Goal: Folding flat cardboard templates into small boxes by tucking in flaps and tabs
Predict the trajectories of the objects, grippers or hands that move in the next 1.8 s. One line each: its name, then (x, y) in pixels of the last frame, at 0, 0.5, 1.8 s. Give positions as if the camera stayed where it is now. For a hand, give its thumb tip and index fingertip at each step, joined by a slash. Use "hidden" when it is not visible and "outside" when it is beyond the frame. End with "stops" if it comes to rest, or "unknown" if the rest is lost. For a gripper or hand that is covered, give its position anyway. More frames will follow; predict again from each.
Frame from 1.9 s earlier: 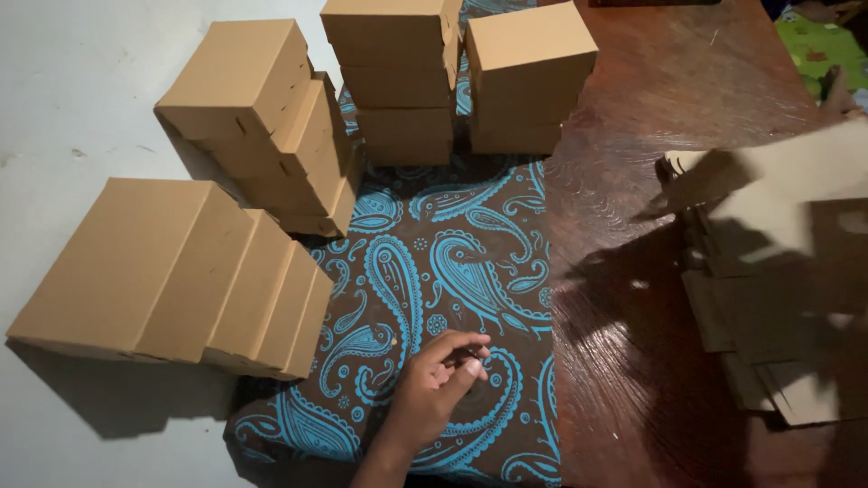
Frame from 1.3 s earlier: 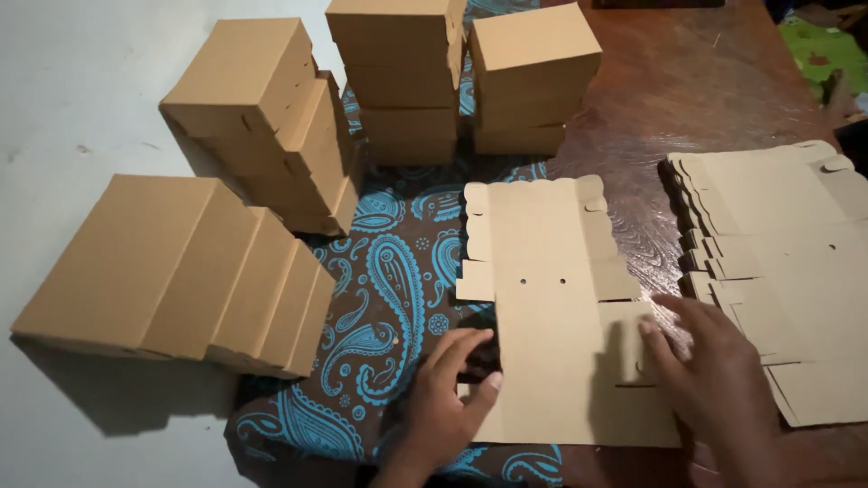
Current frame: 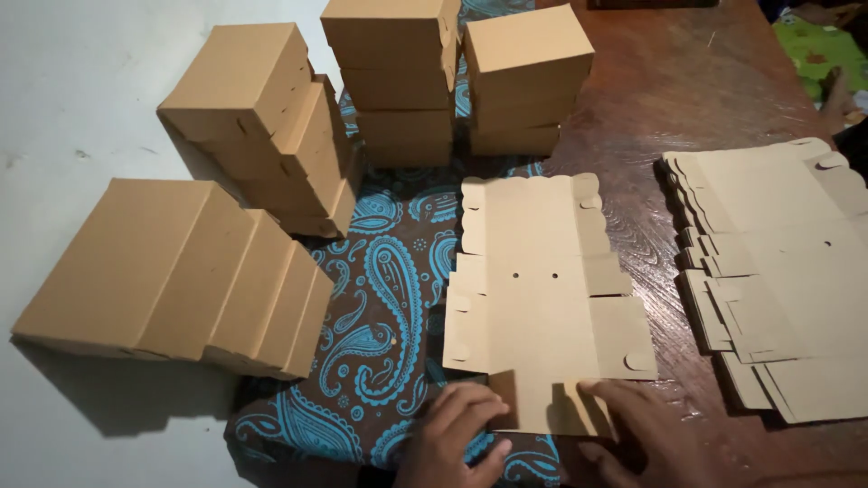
brown cardboard box template: (541, 305) (535, 302) (519, 307)
left hand: (506, 442)/(507, 407) (503, 430)/(507, 396) (494, 419)/(506, 416)
right hand: (592, 446)/(586, 385) (587, 416)/(575, 393) (588, 430)/(571, 408)

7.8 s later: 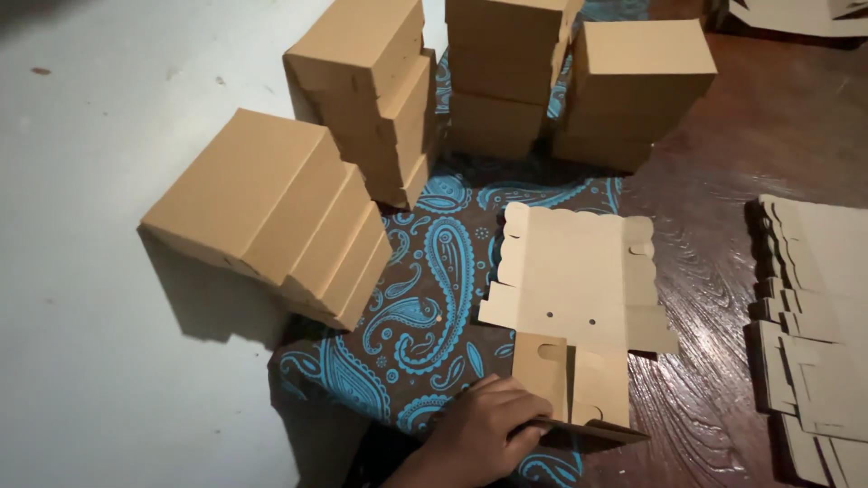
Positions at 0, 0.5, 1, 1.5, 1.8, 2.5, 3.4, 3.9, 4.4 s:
left hand: (542, 424)/(548, 418) (538, 427)/(546, 420) (534, 429)/(543, 425) (529, 428)/(543, 425) (529, 435)/(544, 425) (528, 437)/(518, 430) (529, 424)/(523, 416) (529, 430)/(532, 423) (527, 426)/(537, 405)

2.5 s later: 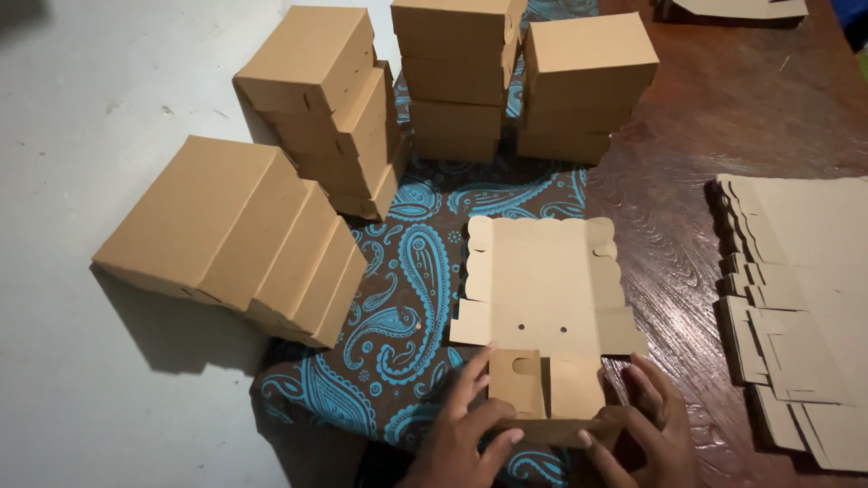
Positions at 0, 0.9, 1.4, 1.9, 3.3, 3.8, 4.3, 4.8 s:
left hand: (518, 434)/(507, 427) (518, 420)/(511, 413) (518, 426)/(520, 418) (516, 423)/(524, 400) (528, 416)/(519, 340) (524, 412)/(540, 392) (516, 438)/(543, 383) (488, 410)/(536, 390)
right hand: (583, 441)/(595, 425) (587, 430)/(604, 416) (593, 427)/(603, 417) (591, 432)/(598, 410) (578, 418)/(639, 333) (582, 428)/(569, 393) (590, 440)/(575, 377) (586, 442)/(571, 387)

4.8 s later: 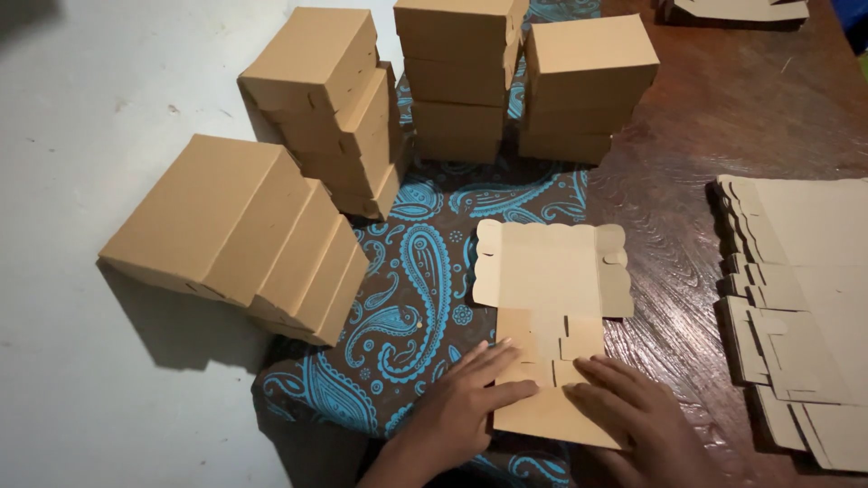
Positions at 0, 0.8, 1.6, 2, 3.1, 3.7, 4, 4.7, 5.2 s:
brown cardboard box template: (551, 333) (548, 349) (550, 369) (549, 368) (556, 376) (556, 384) (550, 385) stops
left hand: (489, 407)/(538, 387) (529, 418)/(535, 409) (525, 397)/(510, 376) (518, 390)/(502, 349) (525, 413)/(494, 364) (516, 403)/(504, 391) (511, 404)/(513, 373) (514, 407)/(512, 375) (517, 400)/(520, 366)
right hand: (587, 440)/(572, 385) (596, 422)/(597, 389) (585, 413)/(607, 361) (571, 394)/(595, 358) (575, 396)/(586, 392) (578, 407)/(603, 373) (579, 407)/(607, 389) (575, 410)/(598, 379) (571, 402)/(583, 372)

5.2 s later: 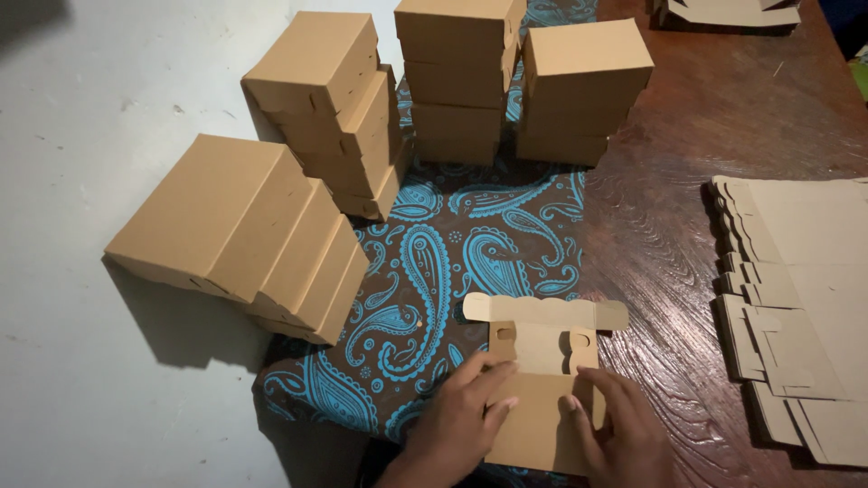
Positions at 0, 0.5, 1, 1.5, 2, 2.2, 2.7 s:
brown cardboard box template: (544, 382) (540, 385) (543, 390) (544, 391) (545, 401) stops
left hand: (515, 400)/(518, 366) (515, 406)/(509, 379) (520, 407)/(509, 310) (522, 408)/(511, 326) (524, 411)/(510, 337) (524, 409)/(505, 349) (527, 415)/(515, 370)
right hand: (569, 402)/(581, 373) (564, 395)/(568, 383) (563, 364)/(619, 291) (593, 328)/(581, 306) (580, 350)/(585, 344) (583, 363)/(584, 357) (584, 371)/(565, 336)

